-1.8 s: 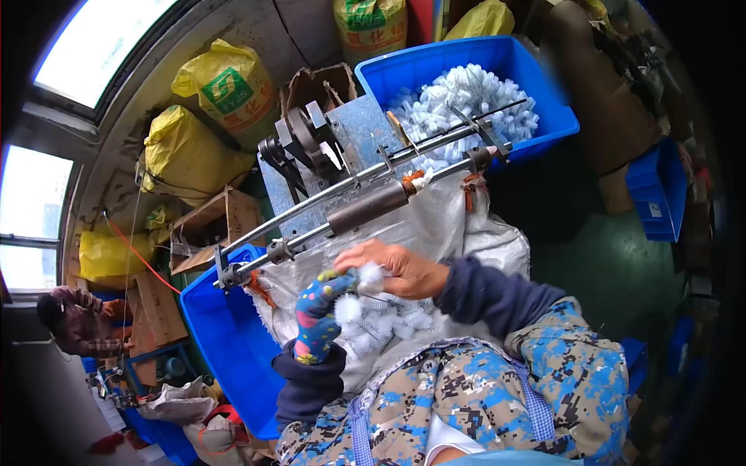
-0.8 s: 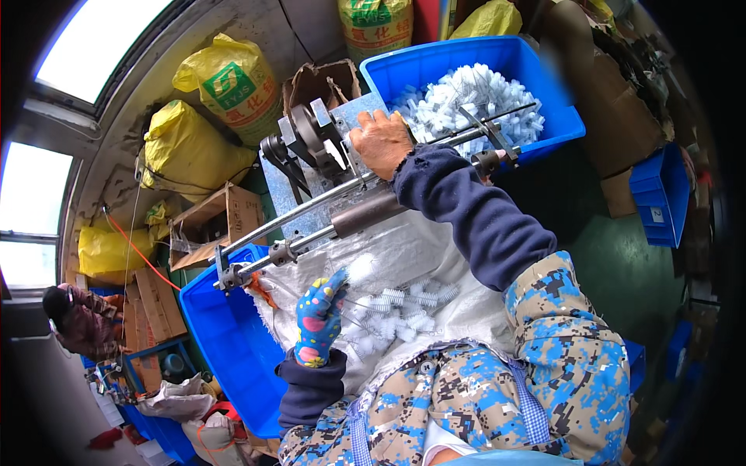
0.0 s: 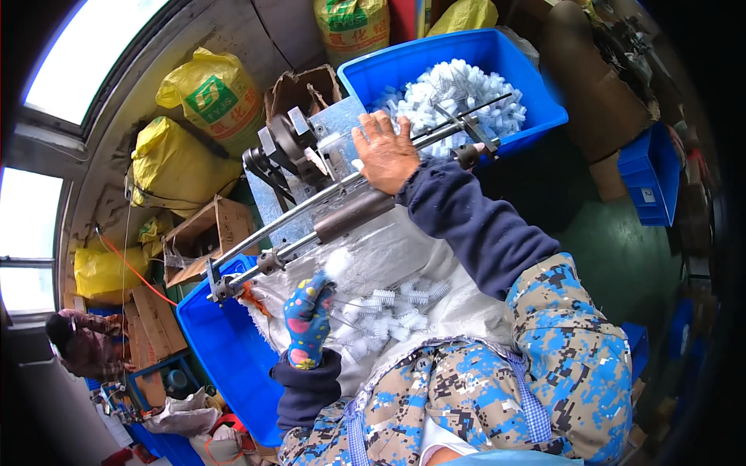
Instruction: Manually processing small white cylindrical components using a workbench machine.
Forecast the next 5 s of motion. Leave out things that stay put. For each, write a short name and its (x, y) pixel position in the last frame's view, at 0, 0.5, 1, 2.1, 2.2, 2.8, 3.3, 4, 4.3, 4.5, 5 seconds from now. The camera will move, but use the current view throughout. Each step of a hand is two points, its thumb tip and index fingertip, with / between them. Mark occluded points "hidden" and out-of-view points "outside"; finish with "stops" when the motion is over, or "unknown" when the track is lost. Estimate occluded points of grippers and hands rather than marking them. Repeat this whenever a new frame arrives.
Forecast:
sliding metal carriage with brown cylinder: (353, 216) (323, 231) (357, 213) (357, 213) (357, 213) (357, 213) (357, 215) (350, 216) (356, 214) stops
small white bristle brush: (339, 262) (353, 274) (334, 264) (331, 145) (331, 144) (328, 146) (329, 145) (331, 144) (385, 85) (423, 50) hidden
left hand: (324, 294)/(327, 277) (324, 302)/(331, 282) (320, 297)/(319, 281) (330, 285)/(314, 263) (333, 285)/(317, 262) (332, 288)/(319, 266) (324, 287)/(311, 265) (315, 294)/(301, 273) (321, 285)/(308, 264) (305, 295)/(290, 275) (338, 293)/(323, 266)
right hand: (363, 161)/(359, 128) (338, 169)/(331, 143) (387, 108)/(381, 110) (345, 147)/(342, 142) (345, 147)/(344, 143) (343, 147)/(341, 145) (369, 157)/(363, 125) (359, 155)/(355, 134) (379, 121)/(375, 123) (397, 101)/(397, 84) (359, 144)/(356, 143)

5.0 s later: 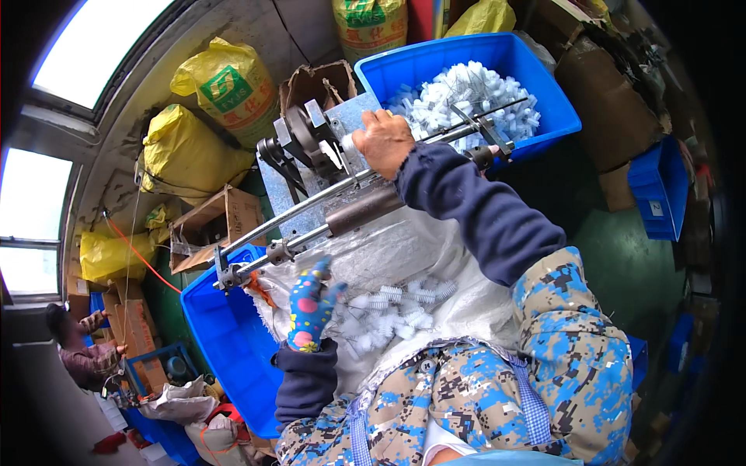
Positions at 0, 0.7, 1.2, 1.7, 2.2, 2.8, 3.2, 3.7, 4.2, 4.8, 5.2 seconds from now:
sliding metal carriage with brown cylinder: (365, 210) (365, 210) (365, 210) (363, 212) (322, 231) (367, 207) (367, 207) (367, 207) (367, 207) (328, 226) (365, 209)
small white bristle brush: (347, 142) (344, 140) (340, 140) hidden hidden (400, 64) hidden hidden hidden hidden hidden
small white bristle brush: hidden hidden (339, 288) (326, 284) (343, 283) (303, 281) (347, 222) (350, 172) (352, 135) hidden hidden
small white bristle brush: hidden hidden hidden hidden hidden hidden hidden (353, 301) (346, 286) (345, 284) (340, 277)
left hand: (343, 289)/(329, 261) (336, 302)/(341, 285) (330, 298)/(342, 280) (323, 298)/(330, 275) (336, 296)/(344, 275) (302, 289)/(300, 269) (354, 295)/(339, 259) (347, 308)/(353, 292) (342, 297)/(341, 268) (341, 297)/(342, 283) (338, 287)/(338, 284)
right hand: (369, 140)/(366, 139) (362, 144)/(361, 140) (358, 147)/(357, 145) (376, 153)/(371, 122) (337, 168)/(329, 143) (428, 73)/(429, 65) (367, 226)/(364, 221) (353, 141)/(351, 139) (373, 135)/(370, 116) (348, 164)/(338, 139) (386, 127)/(381, 125)

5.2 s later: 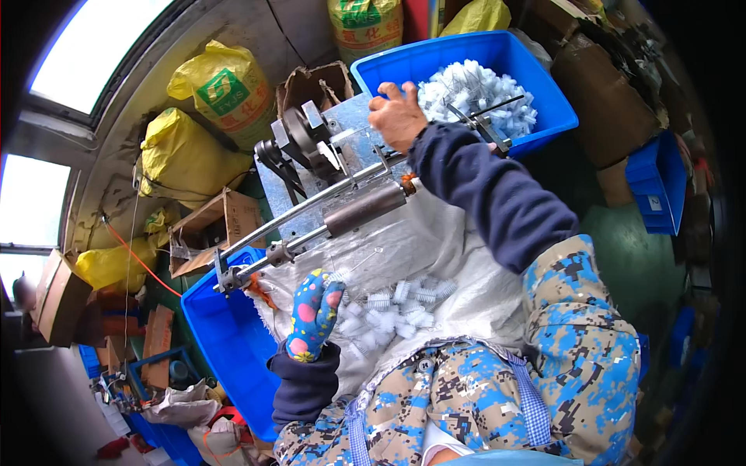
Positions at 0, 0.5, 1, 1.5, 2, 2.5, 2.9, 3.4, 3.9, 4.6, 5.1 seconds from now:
sliding metal carriage with brown cylinder: (365, 210) (365, 210) (365, 210) (365, 210) (323, 231) (365, 210) (365, 210) (365, 210) (365, 210) (337, 224) (364, 210)
small white bristle brush: (340, 278) (342, 224) (341, 139) (343, 139) hidden hidden hidden hidden hidden hidden hidden
small white bristle brush: hidden hidden hidden (369, 279) (353, 282) (350, 277) (346, 214) (342, 138) (338, 140) hidden hidden
left hand: (339, 289)/(339, 286) (349, 273)/(356, 248) (377, 285)/(386, 265) (353, 297)/(387, 273) (341, 300)/(367, 290) (349, 291)/(353, 284) (346, 297)/(351, 294) (359, 291)/(368, 275) (330, 290)/(321, 269) stops
right hand: (385, 127)/(380, 125) (372, 223)/(360, 212) (353, 143)/(354, 137) (361, 136)/(358, 119) (339, 167)/(332, 141) (381, 130)/(374, 129) (353, 279)/(329, 256) (355, 142)/(353, 137) (352, 143)/(349, 139) (349, 164)/(345, 136) (389, 111)/(383, 100)

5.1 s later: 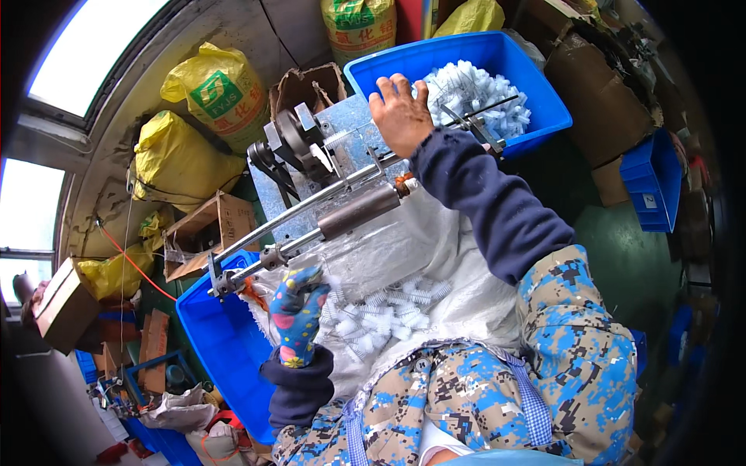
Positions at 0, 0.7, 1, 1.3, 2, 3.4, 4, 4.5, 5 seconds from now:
small white bristle brush: (329, 280) (344, 208) (336, 142) (337, 142) (336, 144) (330, 143) (434, 57) hidden hidden
small white bristle brush: hidden hidden hidden (348, 293) (354, 291) (342, 290) (339, 287) (342, 197) (350, 259)
left hand: (324, 291)/(312, 271) (347, 305)/(319, 261) (344, 310)/(349, 288) (339, 311)/(350, 295) (346, 309)/(355, 298) (340, 307)/(346, 301) (335, 303)/(341, 294) (336, 292)/(341, 283) (331, 281)/(332, 265)
right hand: (385, 112)/(378, 102) (365, 211)/(352, 201) (347, 145)/(350, 140) (352, 144)/(350, 138) (349, 146)/(348, 143) (361, 156)/(353, 138) (400, 124)/(388, 115) (376, 193)/(375, 192) (378, 253)/(363, 251)

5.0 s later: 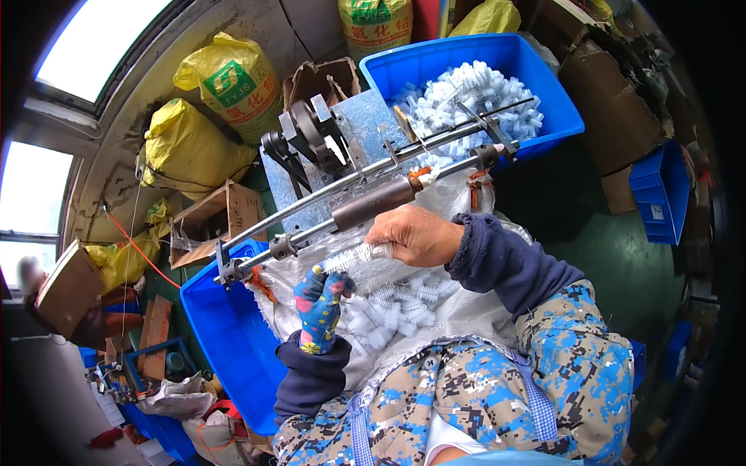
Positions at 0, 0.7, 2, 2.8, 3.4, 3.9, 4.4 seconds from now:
small white bristle brush: (359, 253) (355, 133) (353, 134) (342, 136) (463, 62) hidden hidden
small white bristle brush: (336, 264) (344, 276) (345, 281) (318, 282) (323, 267) (349, 133) (347, 135)
left hand: (339, 275)/(341, 259) (326, 279)/(329, 277) (331, 286)/(333, 286) (308, 288)/(313, 288) (313, 272)/(317, 262) (351, 313)/(359, 286) (335, 290)/(329, 252)
right hand: (388, 249)/(372, 246) (367, 134)/(364, 133) (374, 134)/(370, 126) (378, 150)/(371, 127) (400, 153)/(399, 141) (364, 136)/(363, 133) (365, 135)/(361, 132)

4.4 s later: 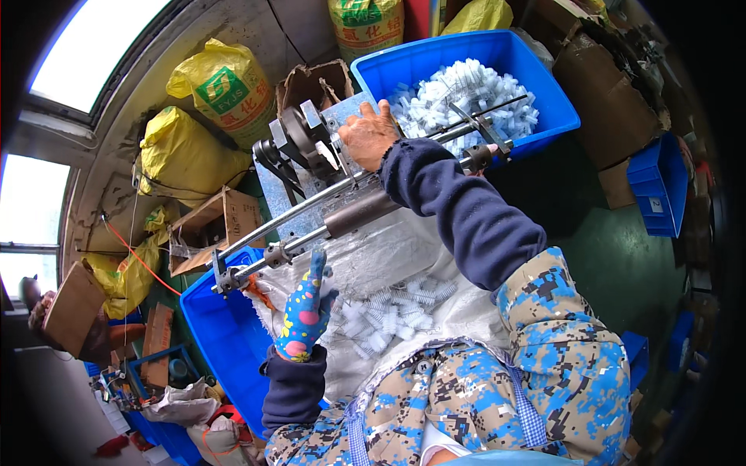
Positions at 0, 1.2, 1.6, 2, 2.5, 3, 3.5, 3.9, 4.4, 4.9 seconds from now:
sliding metal carriage with brown cylinder: (362, 212) (362, 212) (362, 212) (362, 212) (362, 212) (362, 212) (362, 212) (367, 208) (316, 235) (362, 211)
small white bristle brush: hidden (320, 267) (333, 268) (338, 137) (339, 139) (338, 140) (337, 140) hidden hidden hidden
small white bristle brush: hidden hidden hidden hidden (364, 293) (352, 279) (353, 276) (336, 283) (341, 271) (316, 258)
small white bristle brush: hidden hidden hidden hidden (346, 292) (336, 287) (339, 284) (323, 290) (321, 288) (297, 288)
left hand: (330, 296)/(322, 258) (308, 283)/(292, 250) (318, 280)/(306, 255) (370, 337)/(381, 311) (351, 305)/(354, 281) (346, 295)/(343, 272) (340, 294)/(338, 255) (327, 298)/(329, 273) (332, 293)/(328, 272) (317, 294)/(307, 272)
right hand: (355, 139)/(351, 136) (388, 123)/(382, 119) (345, 261)/(335, 238) (354, 140)/(350, 139) (354, 141)/(351, 137) (354, 142)/(352, 140) (354, 142)/(348, 140) (376, 145)/(371, 119) (334, 169)/(329, 144) (388, 119)/(385, 117)

